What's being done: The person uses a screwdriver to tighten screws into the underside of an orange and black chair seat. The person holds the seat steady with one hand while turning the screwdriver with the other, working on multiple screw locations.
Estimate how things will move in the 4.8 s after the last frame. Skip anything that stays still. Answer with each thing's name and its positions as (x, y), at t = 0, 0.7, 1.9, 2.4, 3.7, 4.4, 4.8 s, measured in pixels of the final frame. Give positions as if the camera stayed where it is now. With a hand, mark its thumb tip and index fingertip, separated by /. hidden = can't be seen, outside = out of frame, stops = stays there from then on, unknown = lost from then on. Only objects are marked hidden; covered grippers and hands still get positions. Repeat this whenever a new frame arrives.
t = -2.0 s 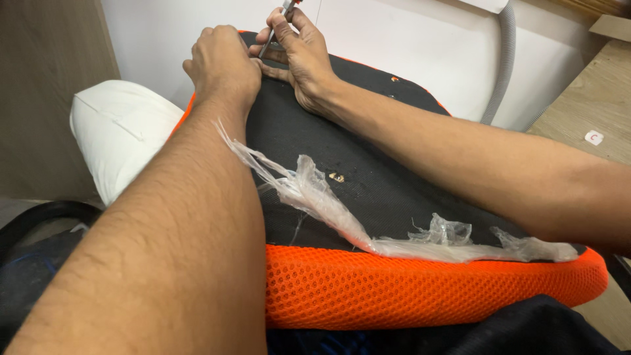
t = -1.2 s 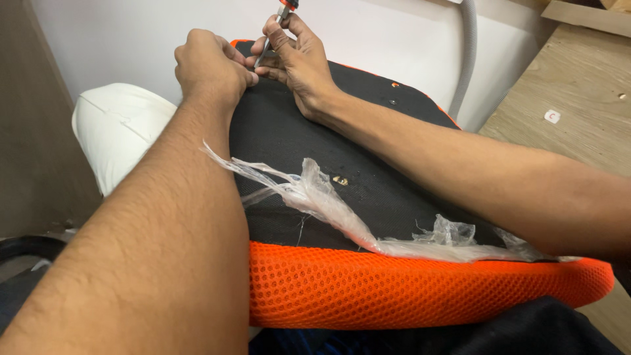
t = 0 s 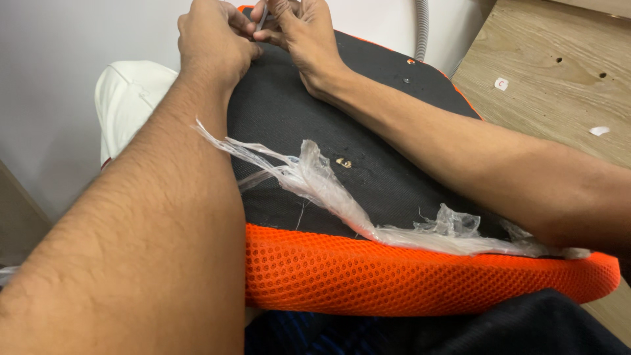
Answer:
screwdriver with red and black handle: (263, 14) (259, 7) outside outside (263, 7) (266, 2) outside
orange and black chair seat: (355, 166) (363, 165) (364, 164) (366, 164) stops
left hand: (259, 53)/(249, 34) (256, 31)/(248, 30) (263, 35)/(256, 31) (266, 33)/(259, 27) (264, 37)/(262, 34) (263, 31)/(259, 28) (267, 36)/(260, 32)
right hand: outside/(260, 16) (252, 4)/(256, 18) (259, 2)/(259, 14) (260, 4)/(258, 14) (265, 4)/(261, 12) (257, 3)/(260, 17) (260, 4)/(258, 17)

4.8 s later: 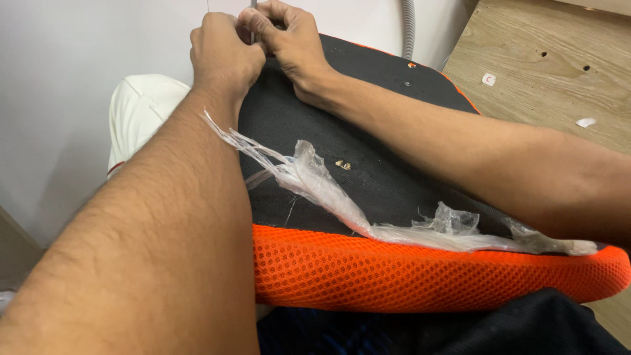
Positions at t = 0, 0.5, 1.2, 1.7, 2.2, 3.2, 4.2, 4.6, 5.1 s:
screwdriver with red and black handle: (253, 8) (255, 27) (250, 31) (252, 19) (251, 5) (250, 31) (257, 7) stops
left hand: (255, 46)/(247, 42) (255, 45)/(249, 37) (248, 50)/(252, 44) (250, 43)/(249, 40) (253, 46)/(251, 42) (252, 53)/(252, 40) (262, 45)/(258, 42) stops

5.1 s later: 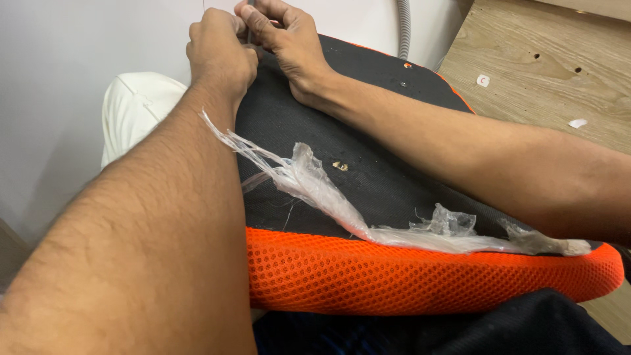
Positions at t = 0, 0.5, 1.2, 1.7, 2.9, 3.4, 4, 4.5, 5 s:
left hand: (252, 46)/(254, 38) (246, 44)/(250, 30) (249, 39)/(261, 37) (247, 32)/(253, 26) (248, 38)/(254, 26) (251, 38)/(260, 30) (246, 34)/(258, 36) (248, 35)/(257, 35) (262, 50)/(225, 35)
right hand: (246, 13)/(241, 19) outside/(239, 15) outside outside/(260, 1) unknown

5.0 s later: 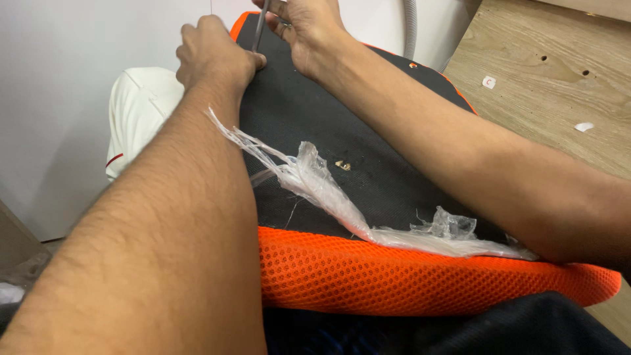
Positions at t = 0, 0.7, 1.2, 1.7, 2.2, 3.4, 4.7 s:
screwdriver with red and black handle: (262, 18) (321, 31) (360, 18) (369, 40) (371, 46) (348, 14) (344, 22)
orange and black chair seat: (359, 165) (343, 157) (295, 143) (285, 149) (267, 138) (271, 149) (277, 146)
left hand: (264, 55)/(229, 41) (234, 61)/(196, 92) (167, 68)/(117, 95) (265, 62)/(242, 41) (320, 50)/(304, 38) (358, 83)/(346, 74) (362, 83)/(353, 79)
right hand: outside (326, 13)/(318, 24) (358, 9)/(350, 23) (364, 36)/(361, 46) (366, 42)/(367, 53) outside outside

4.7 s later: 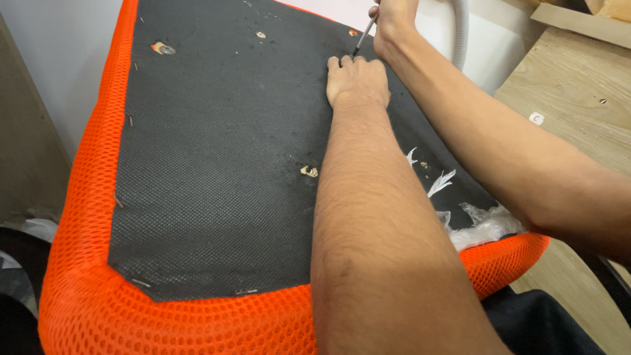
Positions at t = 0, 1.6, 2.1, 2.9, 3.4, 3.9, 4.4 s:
screwdriver with red and black handle: (370, 25) hidden hidden (374, 17) (343, 13) (335, 8) outside
orange and black chair seat: (281, 150) (276, 157) (284, 155) (273, 153) (300, 162) (330, 168) (305, 163)
left hand: (380, 93)/(372, 87) (378, 95)/(370, 81) (381, 97)/(374, 84) (330, 57)/(317, 45) (179, 29)/(113, 14) (222, 30)/(164, 4) (301, 40)/(289, 34)

